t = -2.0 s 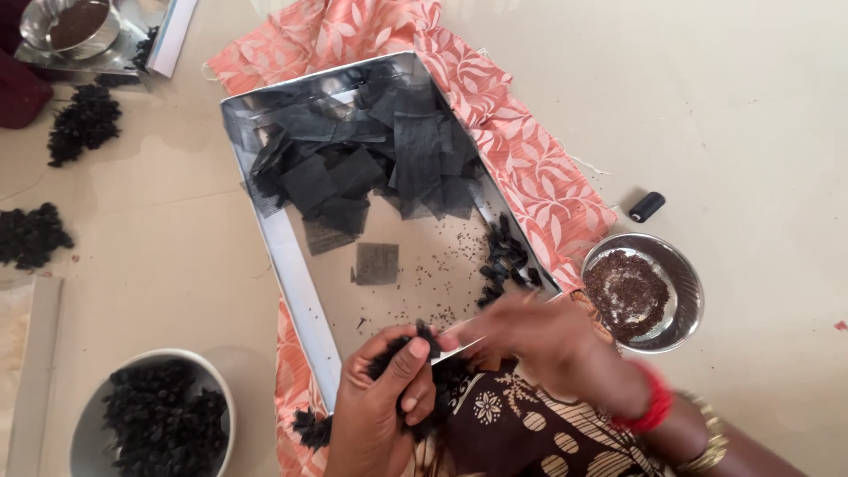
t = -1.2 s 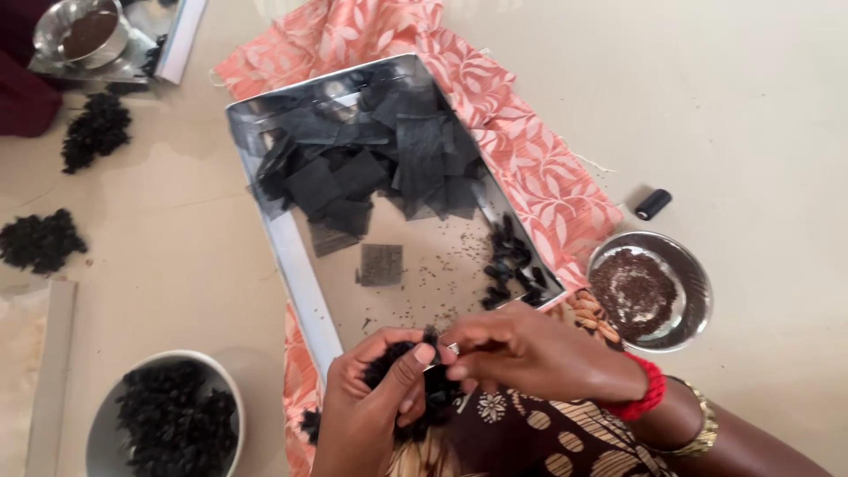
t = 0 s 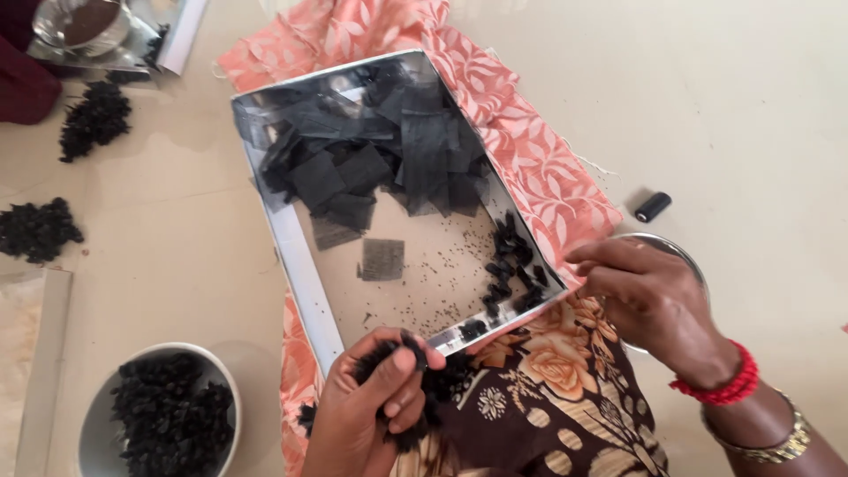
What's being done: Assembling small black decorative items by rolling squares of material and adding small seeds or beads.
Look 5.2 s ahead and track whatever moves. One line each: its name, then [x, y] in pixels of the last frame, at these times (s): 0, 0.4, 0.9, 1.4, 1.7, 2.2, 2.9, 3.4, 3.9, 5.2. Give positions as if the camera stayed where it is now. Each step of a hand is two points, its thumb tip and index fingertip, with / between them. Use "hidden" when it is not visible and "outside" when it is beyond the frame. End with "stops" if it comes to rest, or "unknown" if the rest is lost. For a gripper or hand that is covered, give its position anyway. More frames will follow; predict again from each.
black fabric bud garland: [411, 379] [417, 396] [433, 414] [435, 388] [427, 353] [420, 350] [429, 347] [458, 341] [476, 353] hidden
small rolled black fabric bud: [472, 329] [472, 329] [465, 324] [451, 300] [449, 294] [431, 309] [436, 312] [453, 316] [491, 333] hidden
left hand: [403, 353]/[411, 349] [463, 394]/[458, 395] [525, 457]/[522, 445] [474, 382]/[481, 383] [453, 334]/[460, 325] [446, 339]/[441, 343] [450, 333]/[451, 334] [487, 337]/[482, 335] [507, 352]/[506, 354] unknown
right hand: [595, 273]/[584, 285] [649, 283]/[630, 282] [482, 328]/[476, 323] [472, 325]/[473, 322] [476, 316]/[469, 311] [465, 337]/[456, 319] [471, 345]/[465, 330] [503, 346]/[499, 330] [525, 361]/[519, 349] [518, 338]/[504, 319]

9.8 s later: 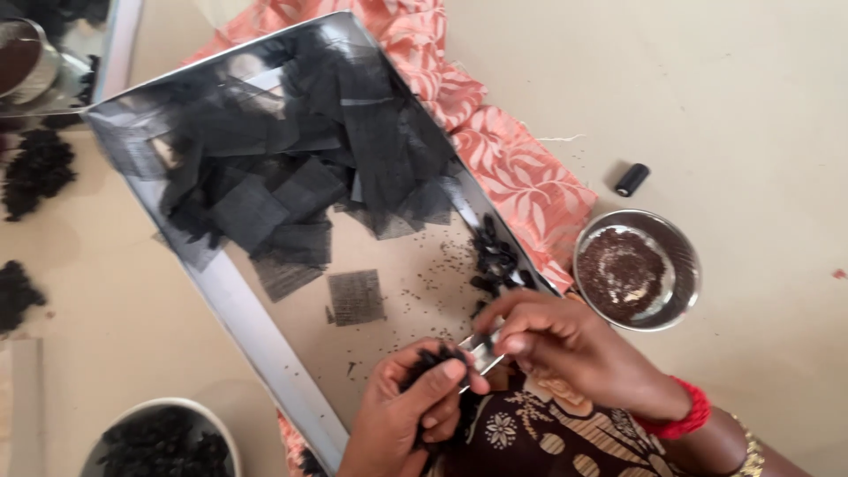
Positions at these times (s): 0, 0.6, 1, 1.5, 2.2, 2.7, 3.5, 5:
black fabric bud garland: [433, 379] [422, 381] [437, 413] [458, 434] [445, 376] [444, 394] [405, 390] [400, 376]
left hand: [450, 363]/[457, 362] [450, 374]/[451, 363] [467, 421]/[469, 406] [490, 447]/[494, 434] [475, 383]/[472, 370] [476, 391]/[473, 383] [416, 374]/[423, 369] [413, 338]/[424, 334]
right hand: [503, 347]/[497, 350] [527, 328]/[516, 346] [536, 326]/[528, 335] [536, 331]/[533, 348] [484, 375]/[456, 337] [496, 366]/[475, 303] [613, 296]/[597, 294] [457, 340]/[441, 334]

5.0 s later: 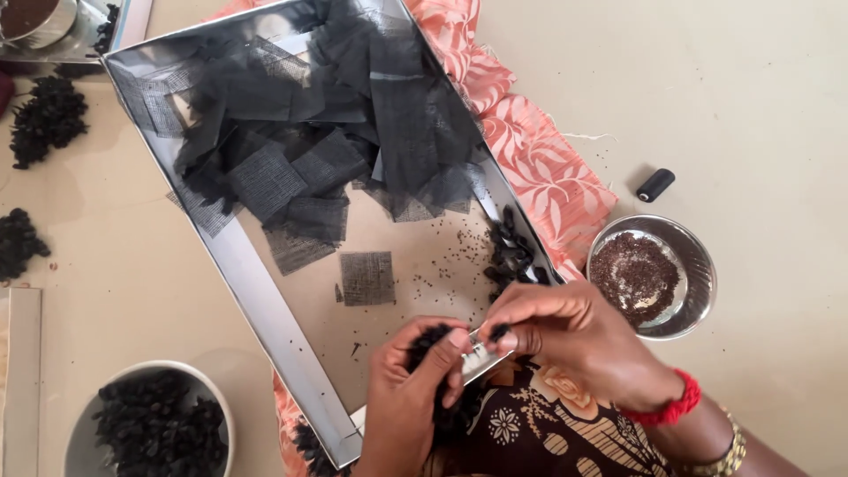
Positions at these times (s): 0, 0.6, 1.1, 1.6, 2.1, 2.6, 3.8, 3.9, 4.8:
black fabric bud garland: [437, 371] [444, 364] [440, 361] [446, 368] [451, 368] [461, 372] [443, 373] [448, 373] [428, 363]
small rolled black fabric bud: [498, 331] [470, 326] hidden hidden hidden hidden hidden hidden hidden
left hand: [454, 333]/[464, 330] [475, 341]/[477, 332] [463, 345]/[458, 340] [464, 340]/[466, 333] [470, 345]/[475, 343] [472, 357]/[480, 347] [442, 346]/[455, 342] [455, 349]/[467, 347] [447, 341]/[452, 338]
right hand: [501, 341]/[485, 333] [501, 347]/[487, 330] [504, 357]/[480, 307] [514, 385]/[492, 388] [533, 334]/[520, 346] [505, 360]/[483, 353] [707, 281]/[673, 280] [696, 278]/[659, 265] [507, 365]/[453, 309]

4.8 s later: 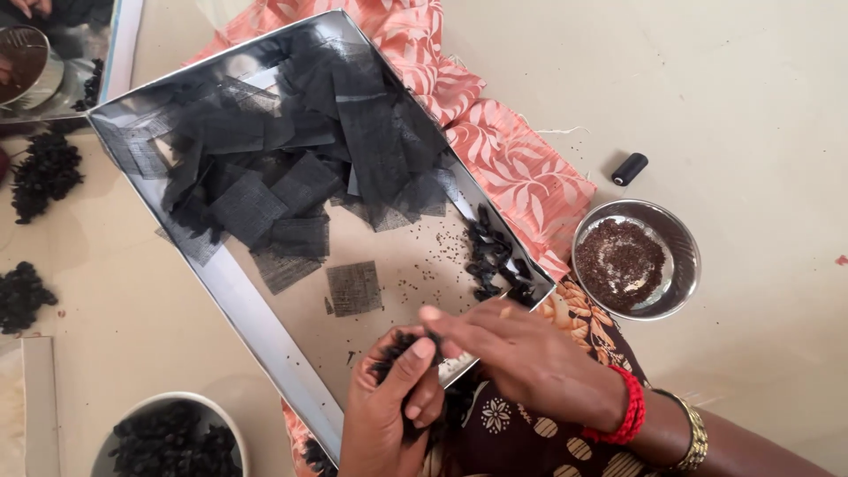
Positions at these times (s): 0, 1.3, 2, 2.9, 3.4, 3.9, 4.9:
black fabric bud garland: [409, 367] [426, 376] [397, 362] [377, 373] [378, 386] [396, 394] [426, 361]
left hand: [426, 344]/[432, 340] [429, 357]/[442, 347] [375, 313]/[397, 301] [323, 341]/[396, 285] [337, 358]/[396, 305] [409, 346]/[411, 344] [455, 354]/[457, 353]
right hand: [487, 362]/[425, 313] [490, 382]/[432, 378] [650, 261]/[622, 258] [634, 286]/[600, 269] [634, 292]/[598, 277] [693, 289]/[665, 293] [530, 213]/[490, 201]

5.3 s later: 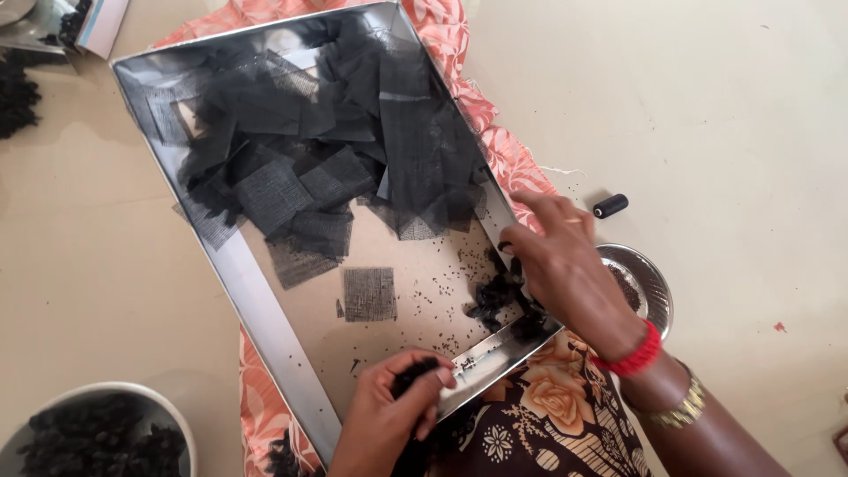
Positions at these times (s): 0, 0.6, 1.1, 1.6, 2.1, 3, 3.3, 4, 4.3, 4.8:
black fabric bud garland: [419, 387] [410, 392] [404, 392] [413, 389] [421, 391] [438, 397] [439, 395] [439, 399] [440, 398] [434, 391]
small rolled black fabric bud: [507, 248] [445, 360] [415, 356] hidden hidden hidden hidden hidden hidden hidden
left hand: [447, 377]/[451, 377] [438, 374]/[445, 370] [425, 365]/[429, 358] [425, 364]/[422, 358] [437, 366]/[433, 361] [447, 368]/[453, 359] [449, 367]/[455, 361] [461, 375]/[458, 369] [463, 376]/[461, 370] [447, 354]/[450, 349]
right hand: [525, 248]/[508, 244] [458, 370]/[454, 345] [456, 392]/[431, 352] [463, 370]/[446, 356] [455, 392]/[432, 354] [481, 366]/[464, 359] [502, 324]/[490, 320] [519, 324]/[503, 321] [520, 326]/[503, 327] [511, 415]/[502, 422]

